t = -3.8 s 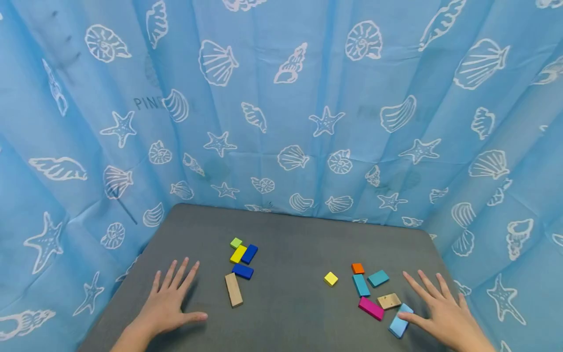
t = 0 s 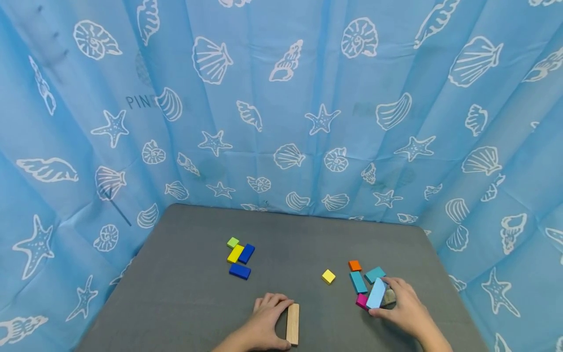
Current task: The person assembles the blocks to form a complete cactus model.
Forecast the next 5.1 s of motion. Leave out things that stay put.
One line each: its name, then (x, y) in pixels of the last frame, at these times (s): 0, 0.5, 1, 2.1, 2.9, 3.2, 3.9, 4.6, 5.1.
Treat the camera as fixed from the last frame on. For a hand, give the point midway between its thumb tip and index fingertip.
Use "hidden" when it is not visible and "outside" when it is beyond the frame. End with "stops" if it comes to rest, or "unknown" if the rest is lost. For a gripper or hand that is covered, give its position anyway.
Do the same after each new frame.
long light blue block: (376, 293) (344, 287) (327, 285) (296, 287) stops
right hand: (380, 294) (348, 289) (331, 285) (300, 287) (298, 287) (302, 282) (324, 270) (332, 275) (328, 274)

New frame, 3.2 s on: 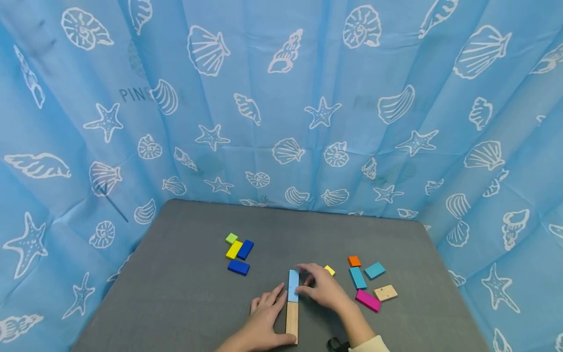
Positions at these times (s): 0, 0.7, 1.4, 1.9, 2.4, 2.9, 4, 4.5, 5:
small yellow square block: (330, 270) (330, 270) (328, 272) (323, 268) (310, 260) (296, 263) stops
right hand: (302, 278) (324, 267) (331, 271) (328, 271) (315, 262) (302, 264) (303, 264) (312, 266) (326, 274)

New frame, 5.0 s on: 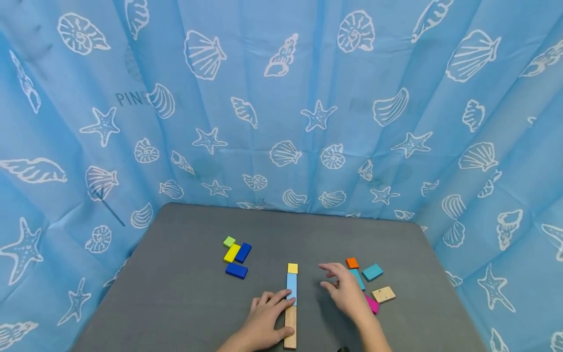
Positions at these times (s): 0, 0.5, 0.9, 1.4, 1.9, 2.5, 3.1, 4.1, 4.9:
magenta rectangular block: (372, 305) (372, 305) (372, 305) (366, 301) (365, 302) (353, 292) (330, 281) (305, 281) (307, 282)
right hand: (324, 276) (340, 283) (355, 289) (367, 300) (368, 303) (354, 293) (332, 281) (309, 283) (323, 277)

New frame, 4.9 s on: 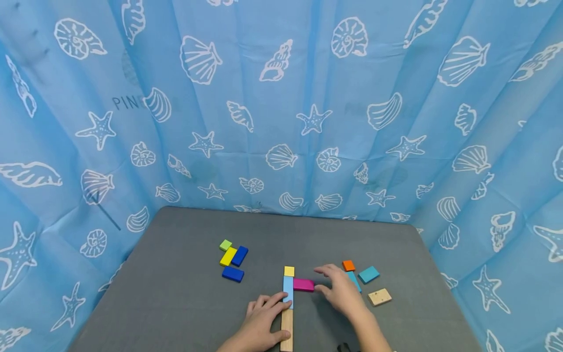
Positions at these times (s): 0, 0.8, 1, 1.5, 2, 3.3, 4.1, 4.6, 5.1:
short wood block with dark spots: (380, 297) (380, 297) (380, 297) (379, 296) (374, 289) (314, 264) (310, 270) stops
right hand: (319, 280) (365, 286) (373, 288) (384, 296) (381, 290) (319, 266) (314, 270) (323, 265) (332, 266)

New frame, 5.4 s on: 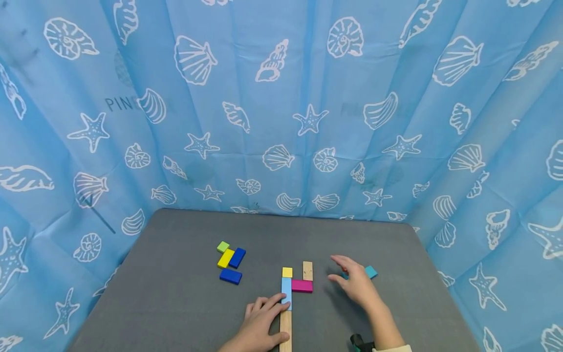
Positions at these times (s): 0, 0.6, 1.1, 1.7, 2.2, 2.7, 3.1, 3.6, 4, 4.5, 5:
teal rectangular block: (371, 272) (371, 272) (371, 272) (371, 272) (366, 274) (367, 274) (363, 265) (344, 252) (326, 247) (311, 250) (308, 252)
right hand: (335, 266) (342, 265) (353, 267) (366, 267) (371, 271) (374, 274) (371, 265) (351, 253) (333, 248) (318, 249) (314, 252)

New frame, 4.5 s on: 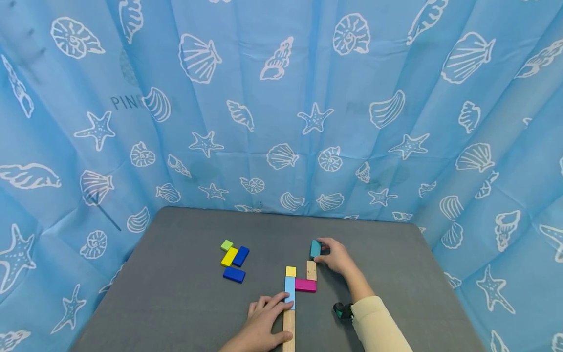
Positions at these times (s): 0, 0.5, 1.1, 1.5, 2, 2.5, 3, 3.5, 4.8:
dark blue rectangular block: (241, 256) (241, 256) (241, 256) (241, 256) (241, 256) (241, 256) (241, 256) (242, 255) (279, 251)
left hand: (301, 318) (301, 317) (302, 317) (302, 317) (294, 300) (259, 262) (245, 253) (249, 254) (286, 251)
right hand: (322, 249) (318, 251) (316, 259) (313, 270) (313, 270) unknown

